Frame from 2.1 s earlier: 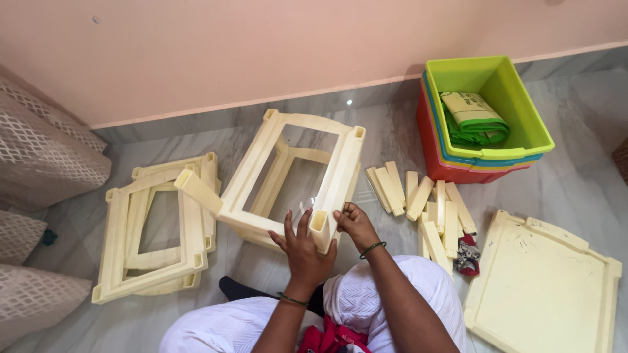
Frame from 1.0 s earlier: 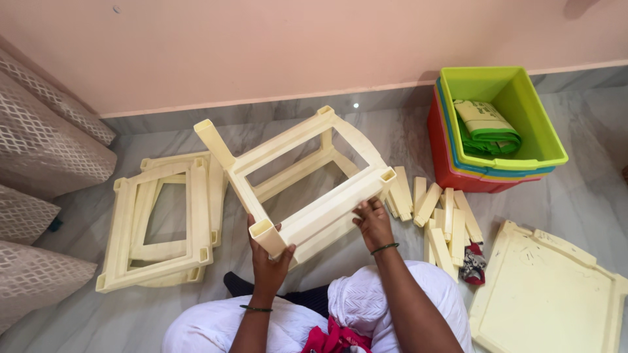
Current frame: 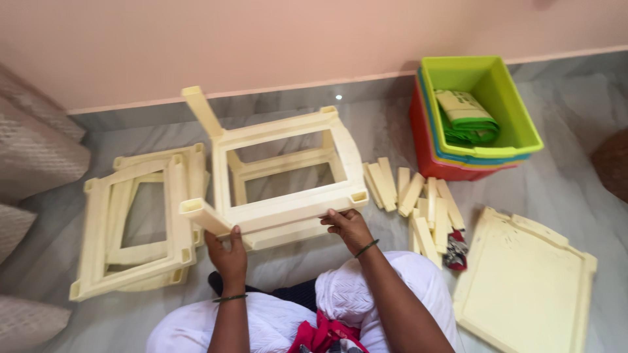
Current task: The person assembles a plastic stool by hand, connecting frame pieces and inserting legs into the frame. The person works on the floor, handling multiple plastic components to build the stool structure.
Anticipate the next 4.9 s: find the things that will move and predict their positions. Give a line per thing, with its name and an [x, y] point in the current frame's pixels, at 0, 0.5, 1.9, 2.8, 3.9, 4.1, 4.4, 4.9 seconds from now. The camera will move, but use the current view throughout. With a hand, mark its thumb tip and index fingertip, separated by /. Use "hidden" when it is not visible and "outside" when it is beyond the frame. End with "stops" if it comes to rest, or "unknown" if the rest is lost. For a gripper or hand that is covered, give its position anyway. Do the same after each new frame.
cream plastic leg: [426, 241] [426, 241] [417, 201] [365, 175] [360, 177] [364, 182] [363, 182] [368, 188]
left hand: [236, 228]/[210, 222] [345, 249]/[344, 236] [409, 230]/[407, 204] [358, 194]/[356, 173] [357, 197]/[355, 178] [358, 198]/[356, 183] [359, 197]/[357, 186] [364, 207]/[358, 192]
right hand: [330, 210]/[325, 213] [362, 225]/[359, 214] [407, 212]/[421, 191] [376, 200]/[375, 177] [361, 161]/[355, 163] [368, 167]/[361, 170] [365, 167]/[358, 171] [377, 191]/[391, 168]

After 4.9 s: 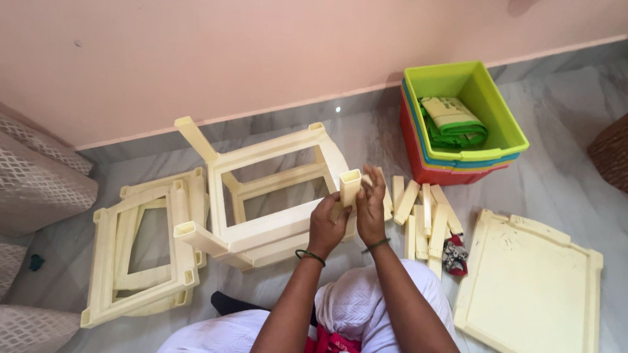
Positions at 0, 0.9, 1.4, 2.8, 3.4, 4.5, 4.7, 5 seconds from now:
cream plastic stool assembly: [277, 196] [279, 182] [278, 183] [288, 193] [282, 188] stops
cream plastic leg: [349, 189] [325, 207] [322, 211] [244, 241] [211, 230] [217, 227] stops
left hand: [349, 209]/[342, 194] [312, 224]/[295, 199] [348, 232]/[311, 209] [268, 249]/[265, 236] [244, 235]/[223, 223] [406, 243]/[399, 227] [407, 242]/[399, 222] [403, 245]/[399, 221]
right hand: [358, 191]/[370, 168] [338, 211]/[335, 212] [332, 209]/[336, 196] [351, 199]/[363, 184] [330, 217]/[346, 194] [405, 227]/[412, 217] [402, 227]/[413, 218] [405, 232]/[415, 221]

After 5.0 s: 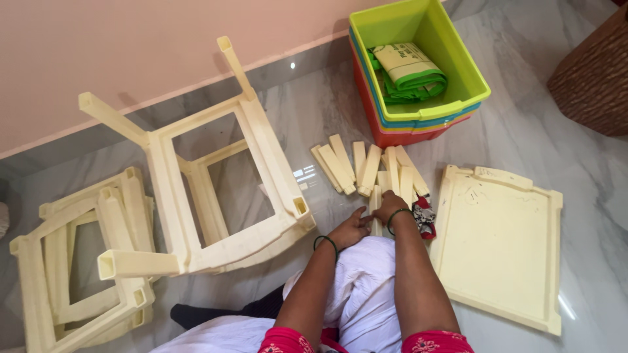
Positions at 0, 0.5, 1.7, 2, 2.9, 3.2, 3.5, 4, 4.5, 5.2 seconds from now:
cream plastic stool assembly: [224, 186] [224, 186] [224, 186] [224, 186] [224, 186] [224, 186] [224, 186] [224, 186] [223, 186] [239, 181]
cream plastic leg: [139, 264] [139, 264] [139, 264] [139, 264] [139, 264] [139, 264] [139, 264] [139, 264] [139, 264] [189, 243]
cream plastic leg: [376, 207] [382, 199] [277, 178] [283, 184] [293, 188] [290, 190] [288, 191] [289, 191] [294, 189] [302, 172]
left hand: [373, 229]/[368, 202] [368, 225]/[365, 204] [295, 203]/[283, 176] [297, 208]/[287, 180] [299, 211]/[289, 185] [299, 212]/[290, 187] [298, 212]/[287, 189] [297, 213]/[288, 188] [238, 257]/[232, 252] [201, 251]/[170, 236]
right hand: [375, 213]/[385, 198] [381, 199]/[392, 192] [311, 213]/[301, 195] [311, 210]/[302, 196] [293, 202]/[297, 162] [281, 195]/[280, 170] [279, 197]/[279, 172] [280, 196]/[282, 168] [276, 237]/[304, 204] [259, 239]/[279, 208]

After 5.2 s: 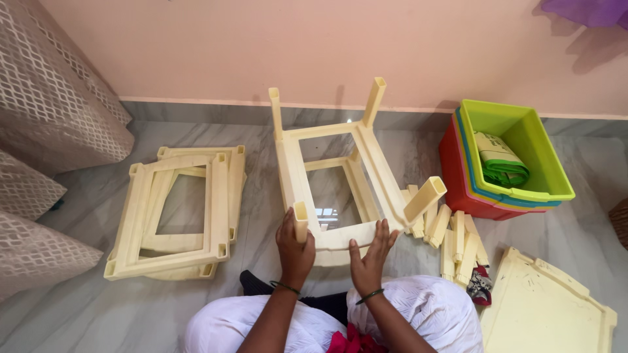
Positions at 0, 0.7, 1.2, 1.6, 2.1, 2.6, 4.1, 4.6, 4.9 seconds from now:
cream plastic stool assembly: [339, 191] [332, 196] [330, 196] [328, 201] [323, 195] [329, 193] [331, 194] [333, 193] [337, 191]
cream plastic leg: [300, 222] [339, 244] [374, 249] [389, 243] [408, 217] [425, 187] [409, 129] [404, 115] [404, 115]
cream plastic leg: [423, 200] [426, 172] [421, 157] [411, 143] [390, 123] [366, 106] [311, 97] stops
left hand: [307, 232]/[293, 209] [331, 271]/[327, 223] [355, 265]/[341, 230] [301, 215]/[267, 202] [271, 217]/[252, 214] [308, 254]/[302, 231] [356, 266]/[334, 233] [353, 258]/[344, 235] [331, 262]/[323, 252]
right hand: [352, 242]/[379, 222] [375, 231]/[400, 210] [349, 266]/[365, 245] [364, 253]/[388, 221] [382, 230]/[398, 205] [396, 207]/[417, 194] [359, 262]/[376, 236] [376, 256]/[409, 237] [349, 268]/[382, 256]

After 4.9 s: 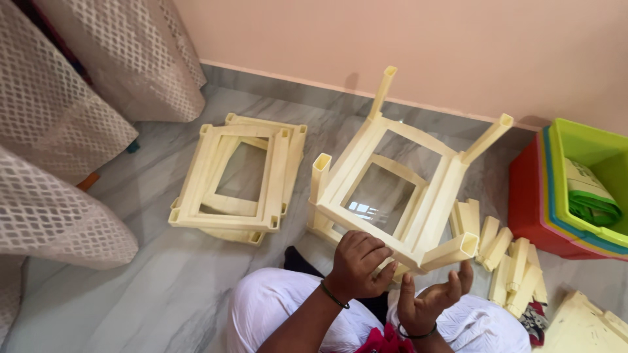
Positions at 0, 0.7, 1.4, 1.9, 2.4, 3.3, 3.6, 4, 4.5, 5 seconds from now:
cream rectangular plastic frame: [234, 177] [234, 177] [218, 176] [215, 172] [213, 164] [279, 116] [375, 96] [432, 116] [440, 138] [438, 139]
left hand: [395, 262]/[390, 251] [293, 195]/[298, 199] [208, 209]/[213, 217] [213, 204]/[218, 207] [219, 192]/[216, 190] [284, 213]/[268, 196] [373, 197]/[357, 169] [330, 162]/[317, 131] [329, 169]/[333, 151] [344, 175]/[344, 153]
right hand: [408, 274]/[452, 269] [390, 250]/[410, 242] [259, 241]/[268, 218] [260, 223]/[268, 209] [264, 216]/[263, 201] [342, 209]/[355, 184] [448, 184]/[436, 177] [513, 175]/[492, 169] [534, 188]/[512, 170] [521, 202]/[528, 185]

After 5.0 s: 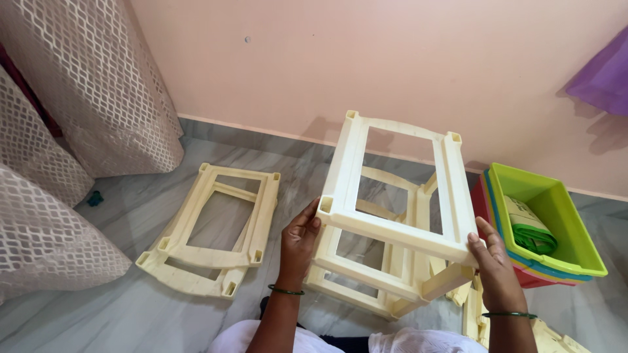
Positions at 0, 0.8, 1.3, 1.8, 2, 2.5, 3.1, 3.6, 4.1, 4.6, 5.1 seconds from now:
cream plastic stool assembly: [371, 260] [371, 260] [371, 260] [371, 260] [371, 260] [378, 241] [373, 243] [370, 239] [354, 231] [362, 234] [359, 239]
cream plastic leg: [430, 183] [430, 183] [430, 183] [430, 183] [430, 183] [430, 183] [430, 183] [430, 183] [430, 183] [439, 198] hidden
cream plastic leg: [344, 152] [344, 152] [344, 152] [344, 152] [344, 152] [344, 152] [344, 152] [344, 152] [344, 152] [355, 159] [375, 161]
cream rectangular plastic frame: [398, 183] [397, 184] [395, 184] [405, 185] [405, 187] [407, 192] [406, 194] [399, 193] [376, 193] [386, 201] [375, 201]
left hand: [320, 218]/[319, 198] [323, 230]/[319, 199] [325, 230]/[317, 200] [337, 237]/[323, 206] [380, 251]/[374, 223] [471, 273]/[473, 247] [463, 275]/[469, 258] [449, 292]/[453, 266] [451, 280]/[434, 269] [435, 289]/[428, 288] [382, 292]/[376, 287]
right hand: [472, 234]/[476, 220] [343, 226]/[335, 204] [342, 228]/[332, 207] [431, 263]/[464, 246] [454, 269]/[499, 246] [449, 273]/[470, 246] [437, 275]/[466, 244] [429, 283]/[450, 253] [402, 294]/[408, 274] [438, 287]/[437, 270] [457, 211]/[480, 196]

